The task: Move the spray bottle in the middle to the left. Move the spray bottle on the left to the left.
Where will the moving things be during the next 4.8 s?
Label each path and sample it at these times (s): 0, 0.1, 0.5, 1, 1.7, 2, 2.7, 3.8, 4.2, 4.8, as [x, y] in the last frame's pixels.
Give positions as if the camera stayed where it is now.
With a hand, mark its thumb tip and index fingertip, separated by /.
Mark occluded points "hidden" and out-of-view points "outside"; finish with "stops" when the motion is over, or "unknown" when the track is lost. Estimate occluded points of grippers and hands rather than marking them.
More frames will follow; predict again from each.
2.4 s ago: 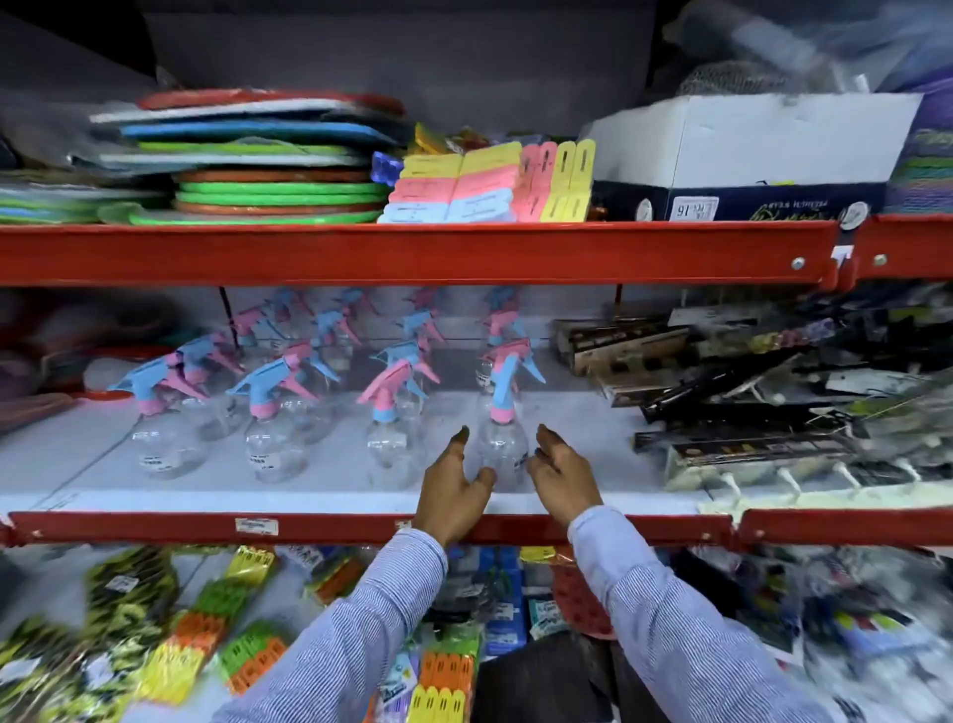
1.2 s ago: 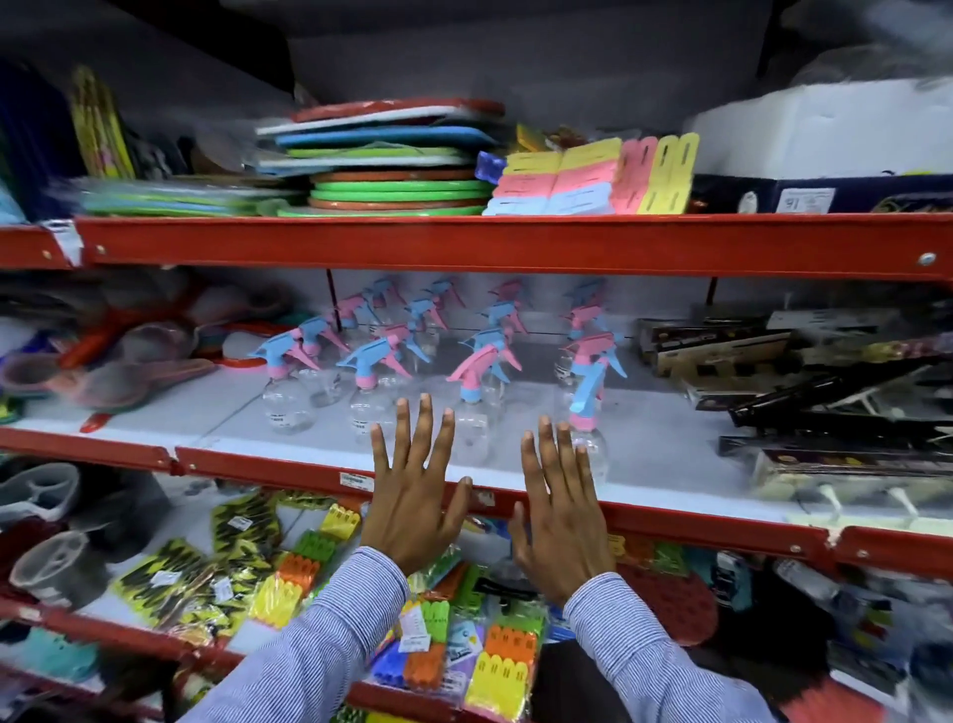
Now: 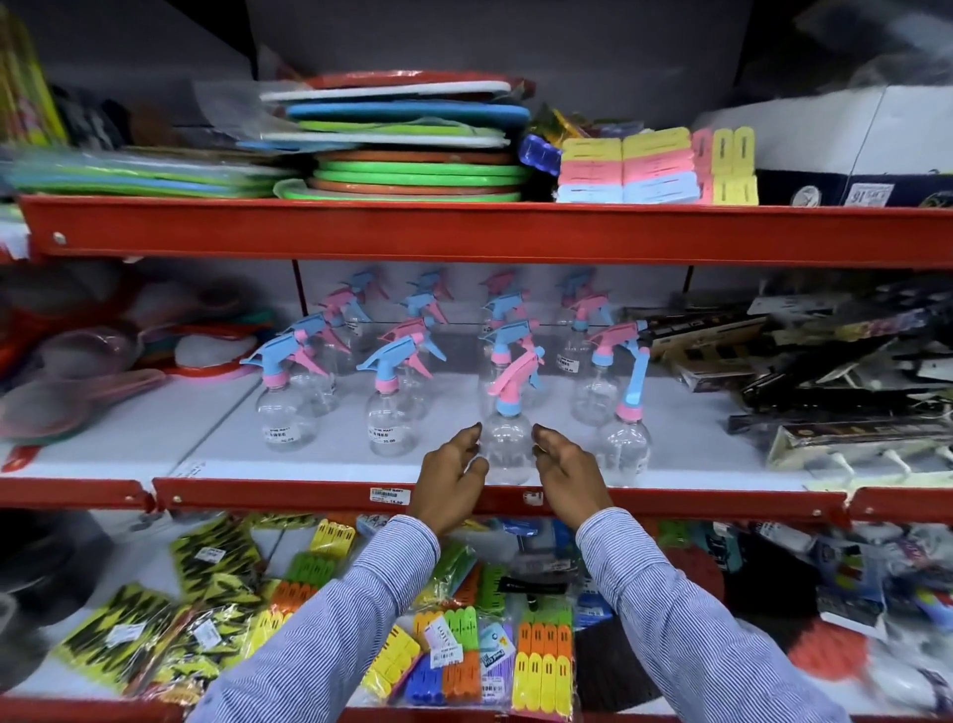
clear spray bottle with blue head: [389, 400] [389, 400] [389, 400] [389, 400] [386, 414] stops
clear spray bottle with blue head: [280, 394] [280, 394] [280, 394] [280, 394] [280, 394] [280, 394] [280, 394] [272, 415] [269, 414] [264, 418]
left hand: [481, 466]/[482, 430] [482, 470]/[480, 431] [436, 477]/[425, 413] [350, 455]/[329, 402] [354, 461]/[373, 432] [343, 465]/[348, 424] [249, 466]/[228, 410] [215, 459]/[236, 428] [224, 462]/[247, 427] [220, 462]/[245, 425]
right hand: [542, 458]/[533, 428] [540, 463]/[536, 428] [498, 494]/[505, 427] [396, 450]/[419, 396] [408, 448]/[402, 423] [407, 464]/[426, 424] [289, 476]/[293, 409] [287, 450]/[298, 421] [280, 449]/[293, 417] [281, 458]/[287, 425]

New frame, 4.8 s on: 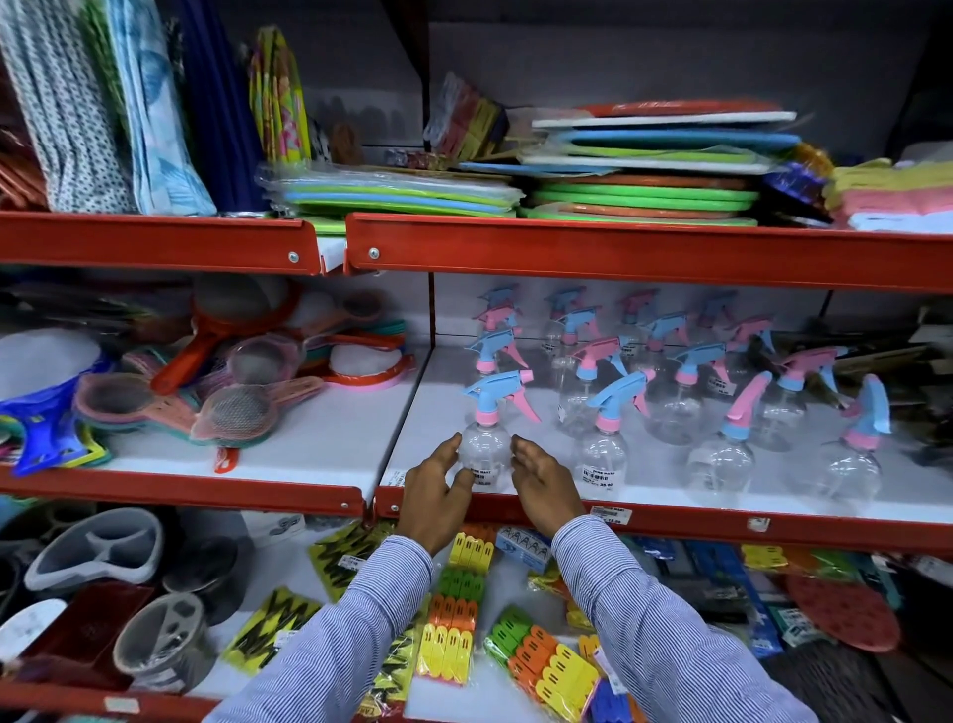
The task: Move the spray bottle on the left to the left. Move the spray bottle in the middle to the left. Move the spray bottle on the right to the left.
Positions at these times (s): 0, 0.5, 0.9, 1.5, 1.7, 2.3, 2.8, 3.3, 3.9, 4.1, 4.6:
left hand: [467, 473]/[478, 437] [467, 473]/[474, 439] [472, 470]/[462, 427] [607, 488]/[585, 453] [608, 487]/[586, 451] [599, 482]/[581, 445] [645, 478]/[648, 446] [762, 499]/[706, 448] [739, 495]/[706, 447] [737, 488]/[704, 443] [735, 487]/[699, 440]
right hand: [517, 472]/[510, 438] [516, 474]/[513, 440] [560, 489]/[549, 446] [634, 475]/[639, 440] [638, 472]/[626, 447] [637, 478]/[633, 450] [750, 491]/[737, 467] [761, 482]/[762, 441] [776, 483]/[753, 461] [779, 485]/[758, 467] [781, 489]/[766, 462]

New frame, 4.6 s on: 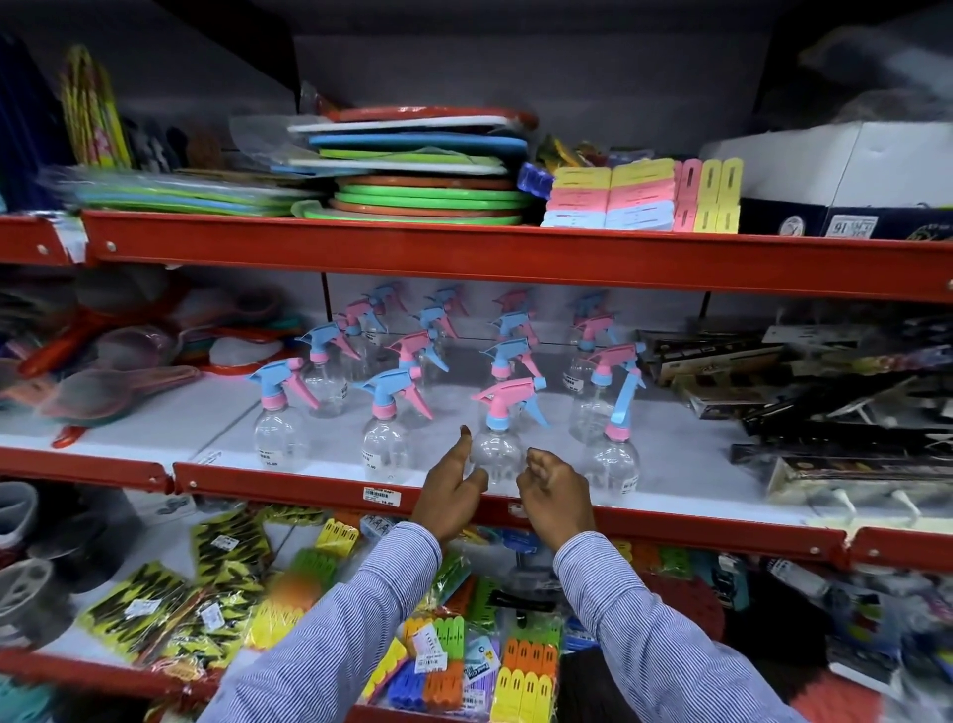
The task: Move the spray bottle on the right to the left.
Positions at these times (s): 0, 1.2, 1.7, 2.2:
left hand: [481, 472]/[468, 428] [615, 495]/[589, 445] stops
right hand: [523, 475]/[528, 450] [653, 484]/[642, 460] [648, 487]/[638, 465] [652, 485]/[646, 462]

